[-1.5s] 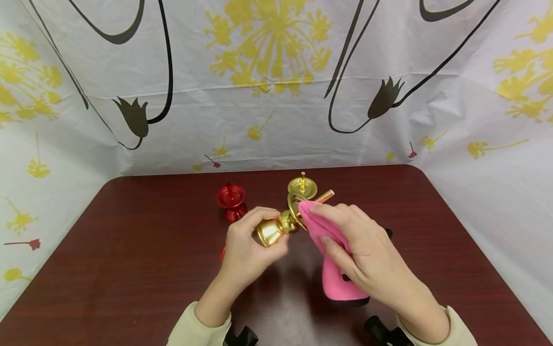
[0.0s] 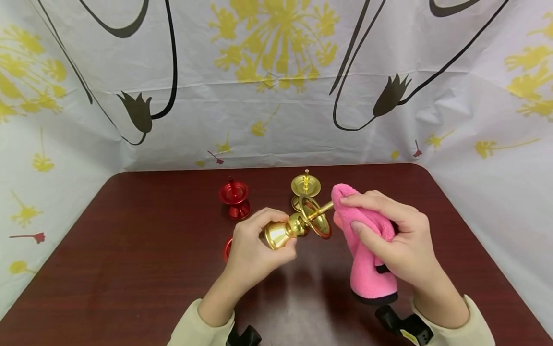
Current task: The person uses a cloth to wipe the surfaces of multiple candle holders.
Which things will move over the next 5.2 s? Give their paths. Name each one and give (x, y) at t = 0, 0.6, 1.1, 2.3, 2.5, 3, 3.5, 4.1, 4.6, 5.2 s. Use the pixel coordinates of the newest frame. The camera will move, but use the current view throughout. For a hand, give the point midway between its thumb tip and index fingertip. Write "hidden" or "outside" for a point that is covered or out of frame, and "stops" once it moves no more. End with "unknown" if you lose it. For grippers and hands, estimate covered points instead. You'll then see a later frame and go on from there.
large gold candle holder: (299, 224) (298, 223) (301, 226) (302, 231) (308, 244) (304, 242) (298, 232) (300, 235) (298, 230) (296, 227)
pink cloth with black trim: (364, 248) (359, 268) (363, 242) (359, 260) (365, 262) (363, 263) (362, 272) (364, 287) (339, 269) (350, 254)
left hand: (298, 234) (296, 233) (298, 236) (301, 240) (306, 252) (300, 252) (295, 241) (296, 243) (294, 237) (293, 234)
right hand: (353, 215) (337, 234) (356, 201) (336, 226) (342, 236) (335, 235) (341, 248) (340, 258) (328, 226) (345, 210)

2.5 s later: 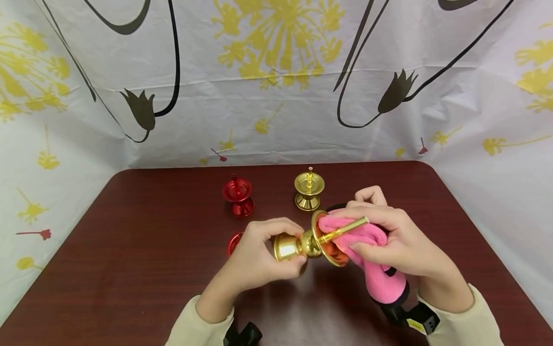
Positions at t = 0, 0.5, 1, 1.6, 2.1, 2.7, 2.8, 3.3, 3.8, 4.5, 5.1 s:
large gold candle holder: (312, 243) (308, 241) (302, 231) (304, 234) (301, 229) (300, 226) (298, 225) (299, 223) (295, 222) (291, 215) (299, 219)
pink cloth with black trim: (370, 262) (368, 262) (367, 271) (369, 287) (343, 268) (354, 254) (352, 254) (340, 257) (336, 258) (329, 256) (326, 249)
left hand: (310, 251) (304, 251) (299, 240) (300, 242) (297, 236) (296, 233) (296, 232) (296, 231) (293, 230) (292, 226) (303, 238)
right hand: (346, 235) (339, 234) (346, 247) (345, 257) (332, 226) (350, 209) (347, 209) (332, 217) (331, 223) (322, 228) (331, 218)

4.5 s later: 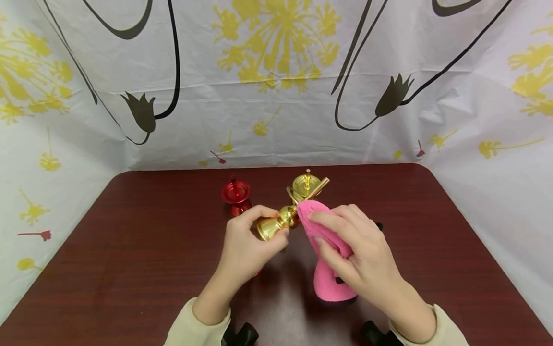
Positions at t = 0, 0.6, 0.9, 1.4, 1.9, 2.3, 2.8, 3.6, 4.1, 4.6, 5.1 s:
pink cloth with black trim: (324, 256) (321, 249) (321, 248) (318, 244) (320, 243) (317, 243) (315, 247) (316, 250) (315, 254) (316, 257) (318, 258)
left hand: (289, 226) (300, 238) (298, 234) (298, 231) (291, 227) (285, 224) (290, 224) (288, 228) (291, 229) (296, 234) (299, 235)
right hand: (318, 228) (326, 218) (321, 221) (311, 222) (313, 220) (311, 219) (314, 217) (315, 220) (313, 226) stops

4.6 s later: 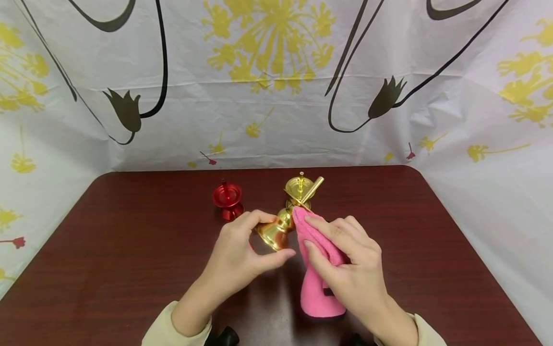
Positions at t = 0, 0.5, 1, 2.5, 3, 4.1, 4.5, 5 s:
large gold candle holder: (286, 218) (289, 224) (279, 218) (276, 212) (274, 213) (280, 220) (277, 223) (277, 217)
pink cloth with black trim: (314, 265) (316, 267) (316, 271) (306, 267) (311, 271) (301, 274) (303, 263) (298, 273)
left hand: (291, 240) (294, 241) (283, 236) (277, 233) (271, 232) (279, 245) (282, 243) (277, 240)
right hand: (311, 232) (313, 234) (308, 236) (289, 245) (290, 257) (287, 259) (296, 238) (285, 258)

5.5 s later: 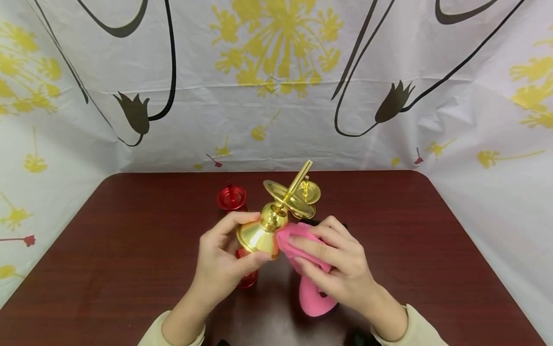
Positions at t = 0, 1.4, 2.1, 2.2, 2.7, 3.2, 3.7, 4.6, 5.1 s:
large gold candle holder: (275, 215) (278, 214) (277, 210) (277, 208) (281, 211) (283, 217) (279, 229) (284, 238) (280, 235)
pink cloth with black trim: (309, 267) (297, 273) (300, 274) (301, 275) (301, 281) (307, 290) (312, 274) (315, 260) (310, 266)
left hand: (271, 235) (279, 233) (272, 226) (270, 223) (271, 222) (272, 229) (283, 234) (290, 234) (288, 231)
right hand: (297, 252) (293, 229) (298, 230) (299, 231) (291, 245) (290, 251) (298, 234) (299, 220) (293, 232)

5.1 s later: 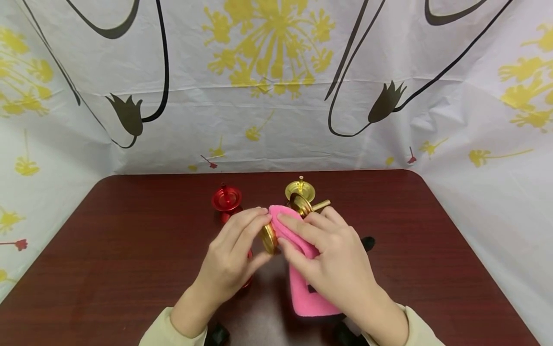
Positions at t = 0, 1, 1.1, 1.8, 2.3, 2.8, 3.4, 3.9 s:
large gold candle holder: (272, 235) (269, 210) (267, 212) (270, 211) (263, 198) (273, 200) (290, 208) (313, 219)
pink cloth with black trim: (302, 265) (294, 262) (293, 258) (301, 254) (291, 254) (293, 253) (309, 263) (333, 268)
left hand: (280, 231) (263, 224) (265, 226) (267, 223) (257, 213) (268, 218) (289, 226) (312, 232)
right hand: (286, 232) (286, 233) (287, 229) (295, 221) (291, 221) (299, 213) (309, 219) (329, 229)

